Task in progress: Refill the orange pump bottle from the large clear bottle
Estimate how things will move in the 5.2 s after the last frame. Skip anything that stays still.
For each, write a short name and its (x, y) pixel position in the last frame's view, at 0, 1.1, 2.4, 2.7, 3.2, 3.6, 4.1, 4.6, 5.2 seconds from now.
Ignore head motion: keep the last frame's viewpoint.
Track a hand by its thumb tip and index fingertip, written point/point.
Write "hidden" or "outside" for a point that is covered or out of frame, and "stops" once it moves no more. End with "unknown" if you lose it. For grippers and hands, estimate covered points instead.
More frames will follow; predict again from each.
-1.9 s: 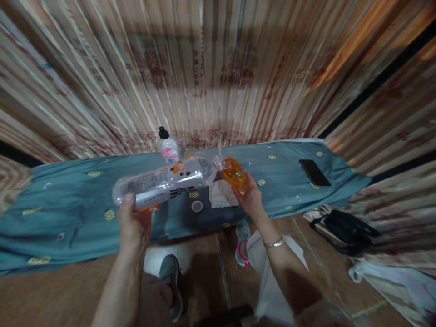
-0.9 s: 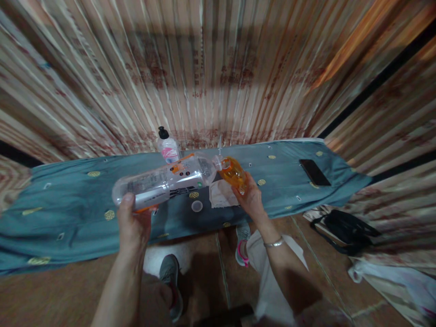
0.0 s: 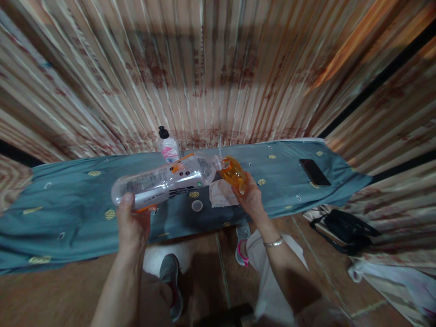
large clear plastic bottle: (166, 182) (166, 181) (166, 180) (166, 181) (166, 181) (168, 181) (172, 181) (175, 180) (175, 179)

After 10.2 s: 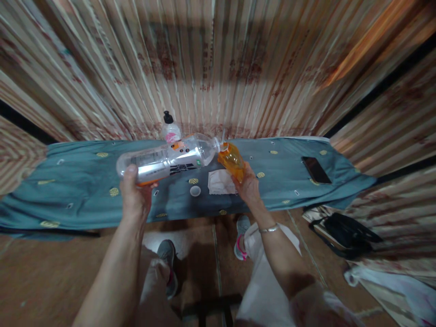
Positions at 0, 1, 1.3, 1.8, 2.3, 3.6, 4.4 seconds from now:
left hand: (135, 163)/(142, 157) (135, 164)/(145, 160) (135, 164)/(145, 158) (135, 164)/(142, 156) (134, 164)/(144, 157) (133, 164)/(144, 166) (136, 164)/(144, 169)

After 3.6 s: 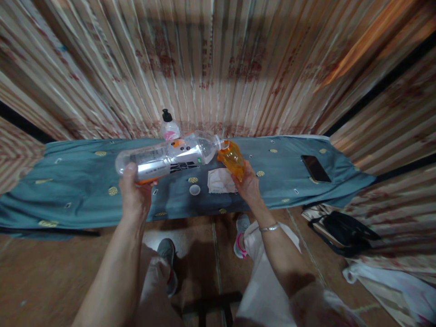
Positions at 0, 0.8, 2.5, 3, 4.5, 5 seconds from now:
left hand: (133, 162)/(143, 165) (135, 162)/(143, 167) (135, 163)/(143, 165) (133, 162)/(145, 159) (134, 162)/(143, 159) (134, 162)/(142, 156)

